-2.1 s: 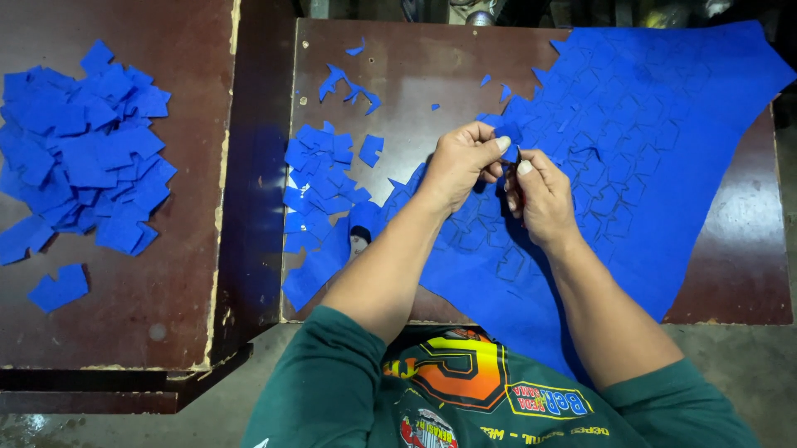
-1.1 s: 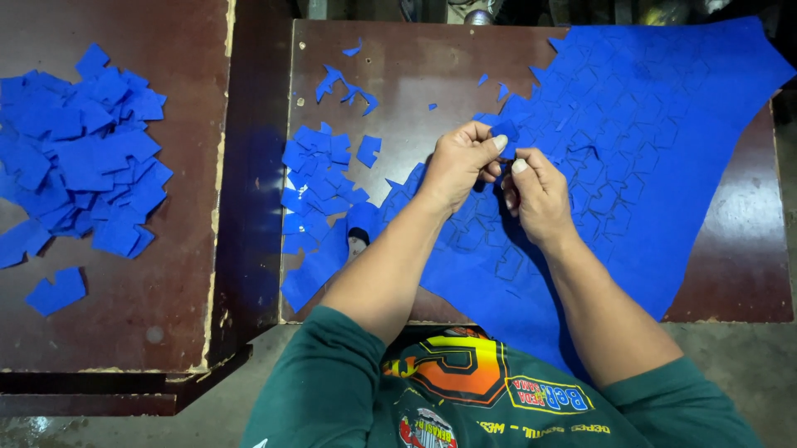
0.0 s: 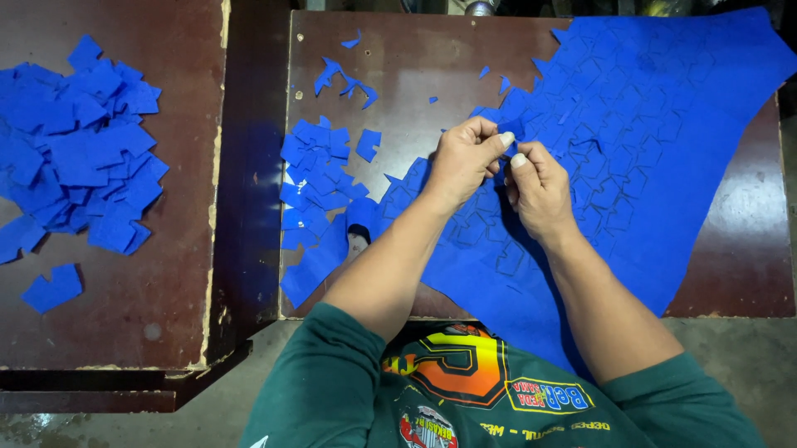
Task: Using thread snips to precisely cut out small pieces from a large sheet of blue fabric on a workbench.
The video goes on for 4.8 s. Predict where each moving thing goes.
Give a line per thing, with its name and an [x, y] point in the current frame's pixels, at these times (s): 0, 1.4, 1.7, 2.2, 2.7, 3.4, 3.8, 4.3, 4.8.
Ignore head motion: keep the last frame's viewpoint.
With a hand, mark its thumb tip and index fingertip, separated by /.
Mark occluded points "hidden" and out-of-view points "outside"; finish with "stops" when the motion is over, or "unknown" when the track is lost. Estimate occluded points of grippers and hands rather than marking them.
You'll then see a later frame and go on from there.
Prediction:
red-handled thread snips: [514, 168] [532, 162] [525, 172] [514, 168] [510, 169] stops
small blue fabric piece: [511, 133] [497, 134] [490, 129] [489, 126] [480, 123] [489, 130] [493, 133] stops
left hand: [507, 138]/[503, 142] [491, 131]/[491, 123] [479, 121]/[479, 117] [492, 134]/[489, 130] [481, 131]/[477, 123] [493, 133]/[495, 133] [496, 135]/[498, 137] stops
right hand: [518, 155]/[504, 160] [516, 159]/[517, 147] [527, 160]/[510, 141] [518, 162]/[500, 155] [514, 162]/[495, 162] [514, 156]/[496, 158] [510, 157]/[495, 159] [511, 155]/[497, 156] [516, 153]/[500, 155]

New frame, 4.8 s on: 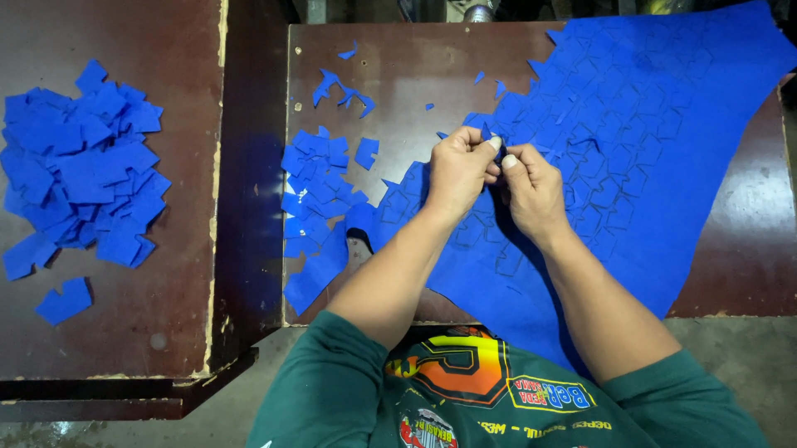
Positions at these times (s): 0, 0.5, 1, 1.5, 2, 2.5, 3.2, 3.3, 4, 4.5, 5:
red-handled thread snips: [503, 172] [502, 172] [503, 172] [528, 162] [536, 157] [505, 169] [505, 171] [507, 171] [513, 170] [512, 171] [506, 173]
left hand: [496, 143]/[498, 145] [496, 143]/[499, 145] [495, 143]/[499, 145] [494, 142]/[500, 137] [498, 151]/[502, 144] [484, 134]/[483, 137] [497, 142]/[498, 143] [498, 142]/[499, 142] [494, 137]/[497, 143] stops
right hand: [513, 157]/[498, 159] [512, 157]/[499, 157] [511, 156]/[498, 159] [540, 145]/[519, 142] [518, 155]/[522, 137] [512, 156]/[497, 152] [514, 156]/[496, 154] [518, 155]/[499, 153] [520, 153]/[501, 154] [519, 155]/[500, 153] [514, 158]/[495, 156]

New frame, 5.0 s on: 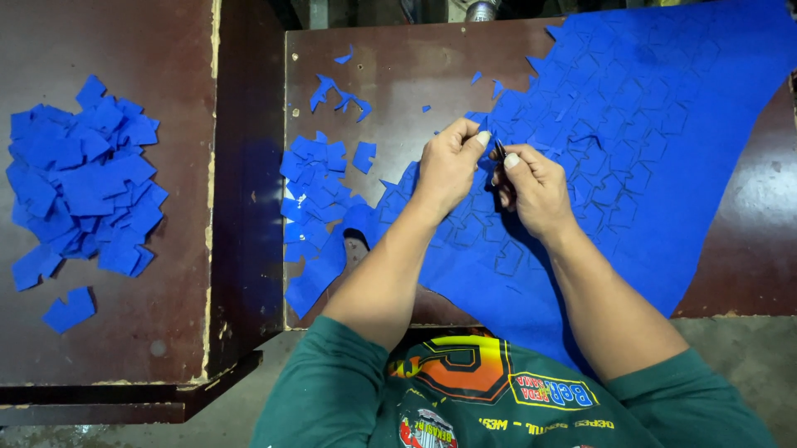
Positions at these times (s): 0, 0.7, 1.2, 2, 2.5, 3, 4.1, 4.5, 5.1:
red-handled thread snips: [503, 173] [505, 167] [506, 165] [507, 166] [509, 164] [533, 170] [541, 163] [533, 161] [521, 172]
small blue fabric piece: [488, 134] [496, 140] [497, 140] [498, 139] [497, 138] [485, 133] [509, 151] [505, 145] [496, 142]
left hand: [483, 138]/[489, 142] [492, 144]/[493, 148] [495, 148]/[497, 152] [495, 141]/[498, 148] [492, 140]/[494, 147] [485, 142]/[492, 129] [507, 163]/[502, 150] [502, 149]/[500, 146] [490, 140]/[492, 138]
right hand: [511, 158]/[492, 156] [510, 156]/[496, 160] [513, 154]/[499, 160] [514, 153]/[499, 158] [514, 150]/[500, 157] [546, 142]/[527, 138] [523, 154]/[535, 143] [512, 158]/[523, 146] [524, 153]/[508, 139]

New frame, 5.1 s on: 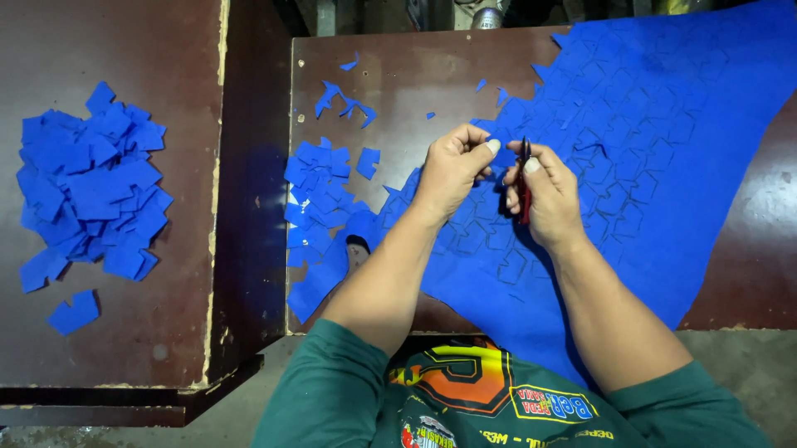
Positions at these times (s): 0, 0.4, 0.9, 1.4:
right hand: [528, 160]/[512, 147] [519, 162]/[501, 162] stops

